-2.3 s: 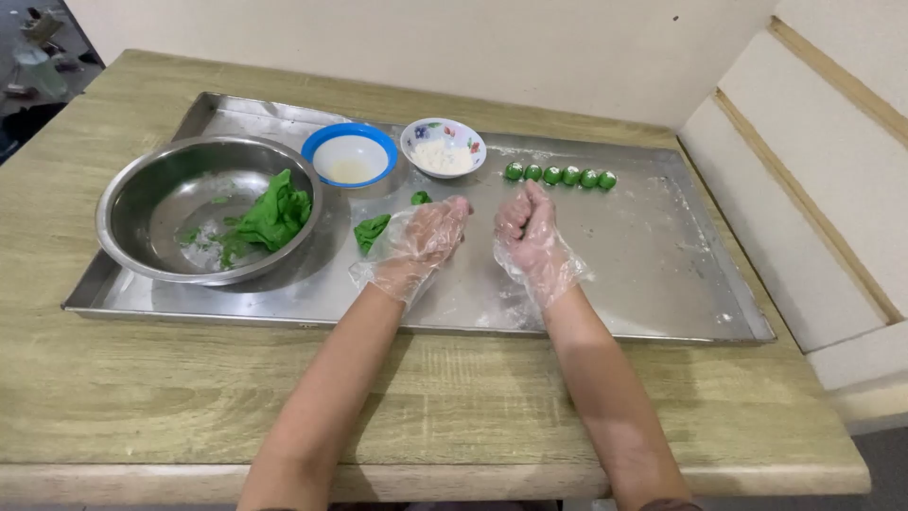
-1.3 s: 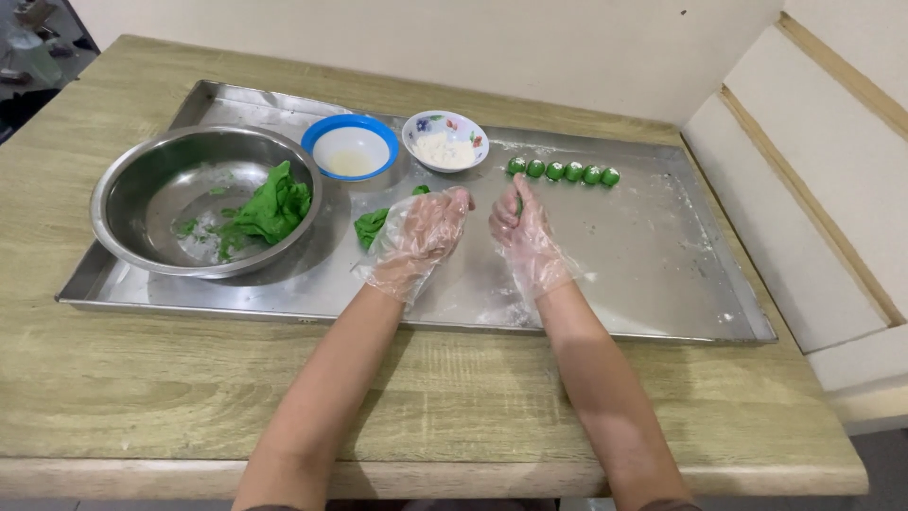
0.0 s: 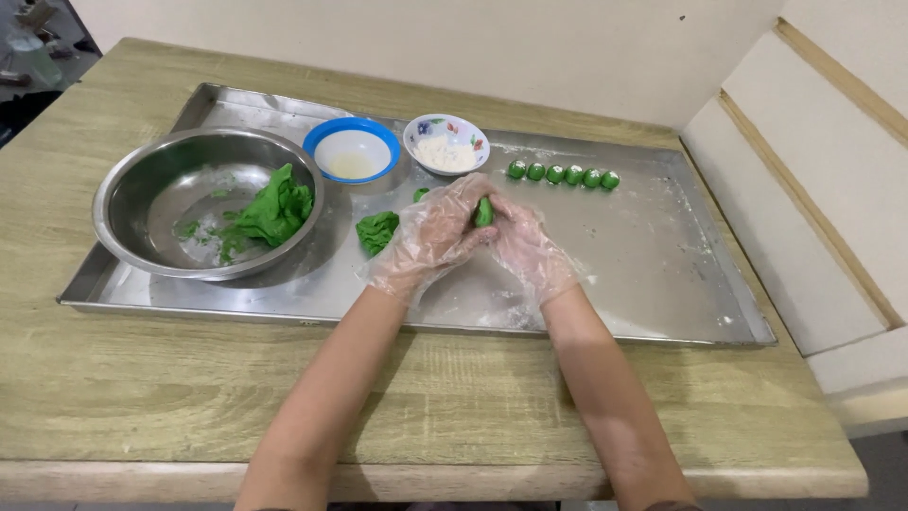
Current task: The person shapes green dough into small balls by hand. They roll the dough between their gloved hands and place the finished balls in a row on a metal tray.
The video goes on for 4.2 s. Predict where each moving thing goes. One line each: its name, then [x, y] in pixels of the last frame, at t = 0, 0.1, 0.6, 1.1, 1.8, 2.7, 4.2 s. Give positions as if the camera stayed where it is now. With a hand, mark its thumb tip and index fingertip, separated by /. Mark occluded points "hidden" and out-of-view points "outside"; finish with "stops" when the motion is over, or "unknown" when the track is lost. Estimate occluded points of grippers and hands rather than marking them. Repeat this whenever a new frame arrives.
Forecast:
left hand: [504, 229]/[498, 191] [504, 238]/[498, 194] [481, 216]/[485, 203] [466, 192]/[456, 204] [464, 223]/[457, 215] [477, 183]/[489, 206] [486, 219]/[473, 199]
right hand: [493, 196]/[486, 198] [496, 197]/[487, 199] [486, 188]/[457, 214] [488, 190]/[465, 200] [473, 203]/[467, 197] [462, 204]/[465, 176] [463, 220]/[463, 199]

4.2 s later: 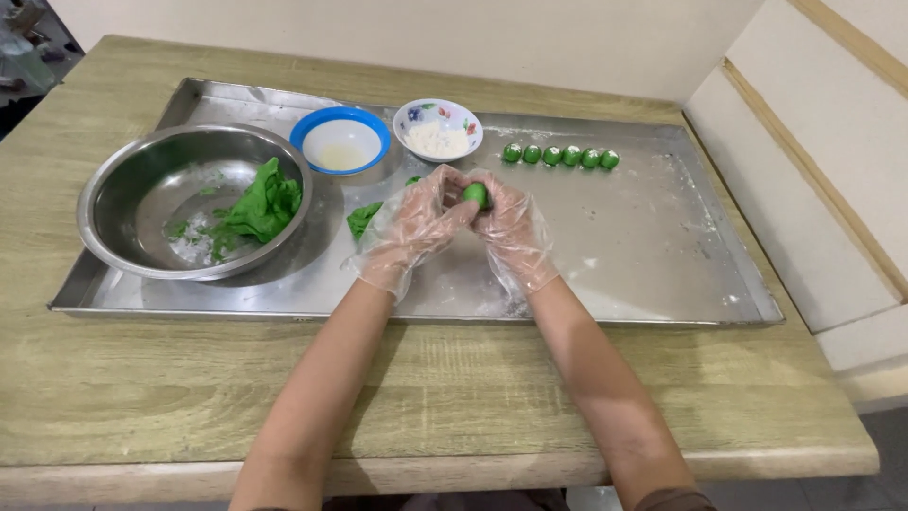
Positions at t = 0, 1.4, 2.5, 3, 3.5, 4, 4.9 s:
left hand: [477, 206]/[463, 186] [456, 189]/[452, 175] [462, 196]/[458, 183] [468, 190]/[466, 174] [462, 191]/[464, 177] [457, 189]/[458, 180] [450, 184]/[459, 176]
right hand: [453, 208]/[452, 186] [462, 207]/[453, 202] [469, 214]/[468, 221] [474, 179]/[475, 216] [466, 189]/[464, 203] [467, 205]/[462, 210] [456, 207]/[459, 227]

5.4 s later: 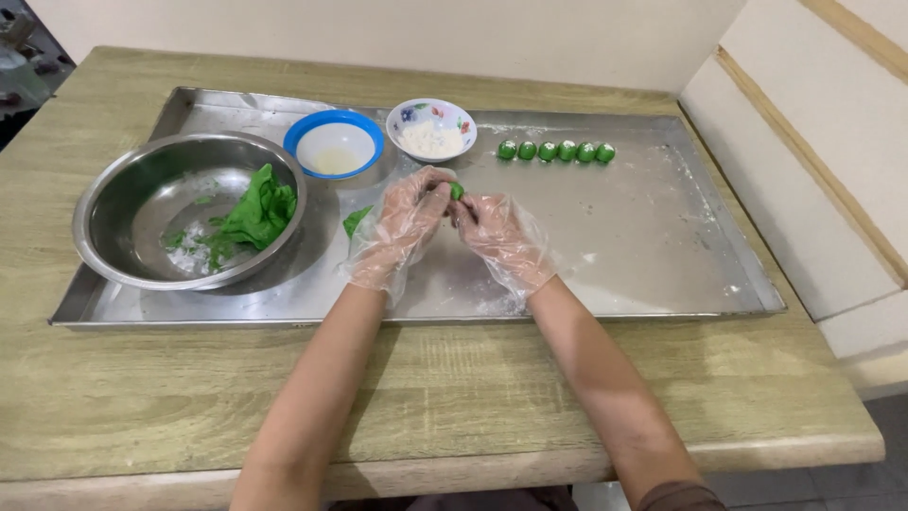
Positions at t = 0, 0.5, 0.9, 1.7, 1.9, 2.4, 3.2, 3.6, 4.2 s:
small green dough ball: [453, 192] [443, 193] [444, 189] [452, 194] [462, 196] [467, 208] [468, 214] [477, 206] [437, 169]
left hand: [454, 183]/[461, 181] [449, 189]/[447, 181] [452, 205]/[450, 173] [436, 177]/[450, 166] [459, 175]/[461, 182] [478, 208]/[477, 212] [499, 213]/[491, 211] [482, 180]/[481, 197] [447, 164]/[444, 153]
right hand: [455, 203]/[457, 222] [448, 216]/[448, 218] [455, 219]/[454, 216] [435, 211]/[443, 169] [431, 207]/[445, 181] [429, 220]/[441, 198] [434, 234]/[432, 209] [454, 182]/[439, 199] [451, 188]/[452, 166]

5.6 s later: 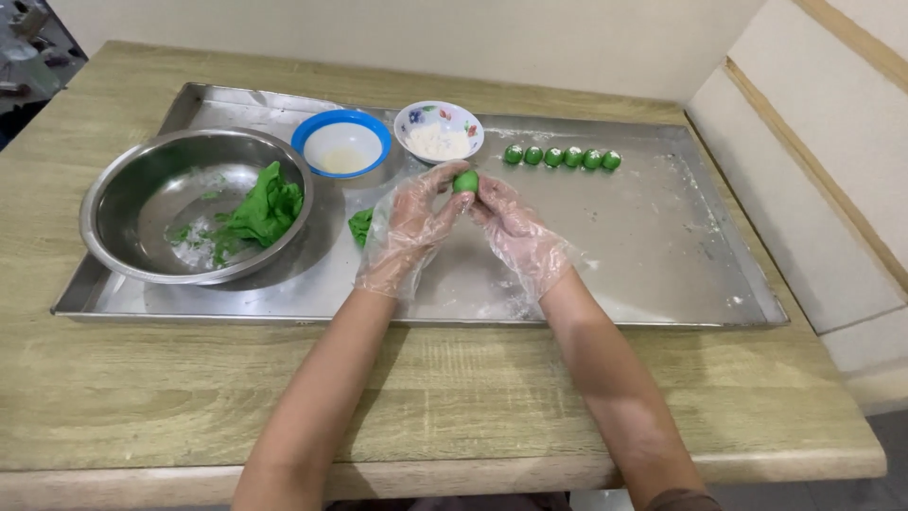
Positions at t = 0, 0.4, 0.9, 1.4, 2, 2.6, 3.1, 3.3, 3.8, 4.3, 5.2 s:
small green dough ball: [465, 182] [468, 182] [461, 188] [469, 193] [457, 202] [450, 211] [448, 212] [448, 211] [449, 214] [458, 219] [464, 204]
left hand: [472, 194]/[465, 164] [477, 198]/[469, 162] [477, 202]/[470, 170] [468, 213]/[470, 179] [473, 220]/[475, 188] [485, 223]/[482, 194] [478, 227]/[476, 182] [474, 224]/[475, 188] [487, 225]/[487, 194] [484, 234]/[480, 184] [488, 227]/[482, 181]
right hand: [479, 181]/[475, 178] [483, 188]/[484, 182] [471, 178]/[461, 182] [474, 183]/[472, 184] [472, 185]/[460, 187] [458, 206]/[440, 187] [457, 211]/[450, 201] [457, 211]/[452, 203] [453, 210]/[443, 191] [461, 209]/[447, 192] [469, 201]/[456, 186]

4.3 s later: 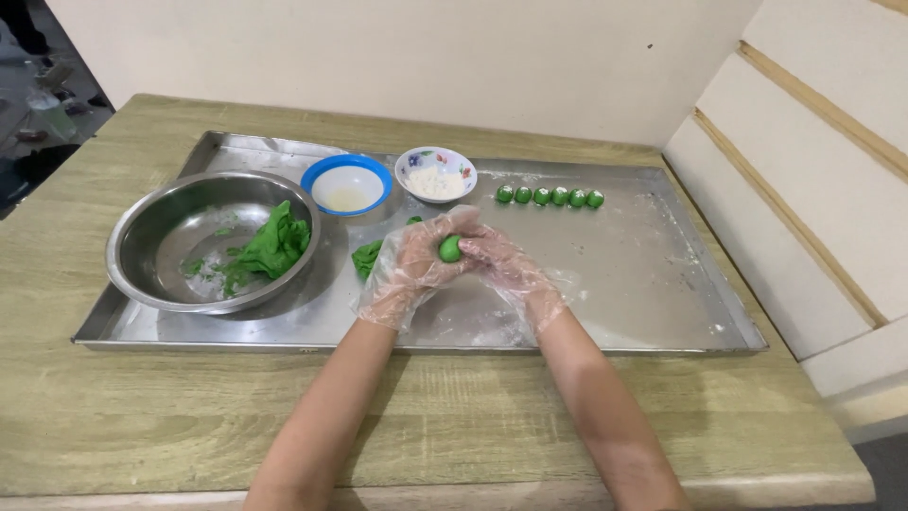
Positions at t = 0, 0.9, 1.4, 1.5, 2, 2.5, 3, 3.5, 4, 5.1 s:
small green dough ball: [451, 250] [457, 236] [448, 243] [443, 247] [444, 250] [444, 252] [447, 248] [448, 251] [449, 252] [457, 230]
left hand: [476, 263]/[471, 218] [479, 257]/[472, 215] [474, 256]/[468, 217] [476, 258]/[476, 220] [469, 260]/[472, 221] [462, 264]/[467, 225] [467, 258]/[468, 221] [463, 269]/[466, 227] [475, 268]/[478, 238] [465, 248]/[461, 200]
right hand: [454, 241]/[441, 226] [461, 234]/[449, 221] [449, 246]/[438, 229] [445, 250]/[436, 235] [445, 250]/[437, 237] [440, 256]/[438, 247] [443, 247]/[440, 242] [443, 250]/[441, 240] [441, 249]/[435, 231] [464, 223]/[454, 218]

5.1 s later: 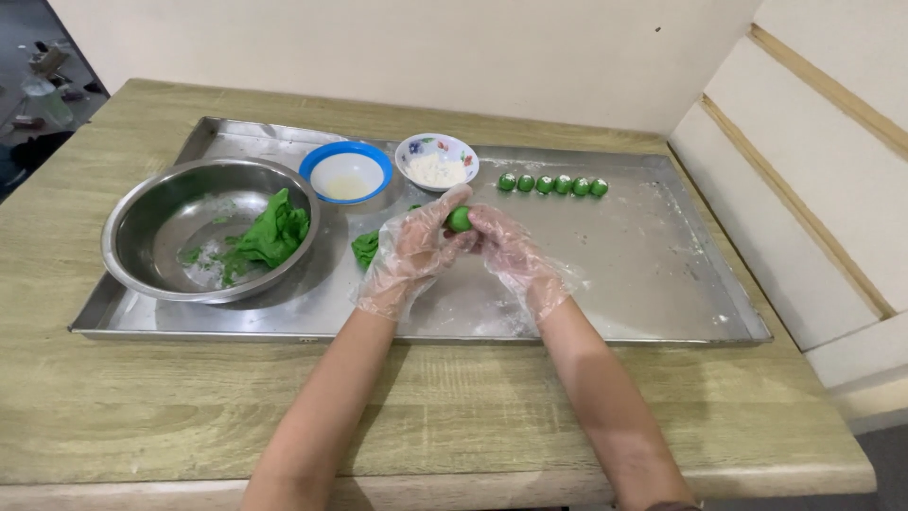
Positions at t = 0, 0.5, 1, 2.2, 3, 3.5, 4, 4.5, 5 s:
small green dough ball: [460, 219] [452, 205] [447, 207] [452, 219] [478, 239] [544, 204] [616, 189] [610, 195] [605, 200]
left hand: [469, 238]/[465, 189] [456, 220]/[452, 185] [457, 223]/[452, 184] [457, 228]/[451, 209] [421, 226]/[407, 228] [389, 268]/[387, 263] [369, 267]/[384, 258] [404, 255]/[387, 242] [406, 255]/[391, 244]
right hand: [467, 211]/[457, 206] [477, 206]/[468, 199] [457, 210]/[456, 205] [443, 231]/[455, 206] [469, 255]/[485, 236] [531, 210]/[543, 202] [610, 190]/[619, 194] [598, 197]/[610, 195] [593, 211]/[607, 201]

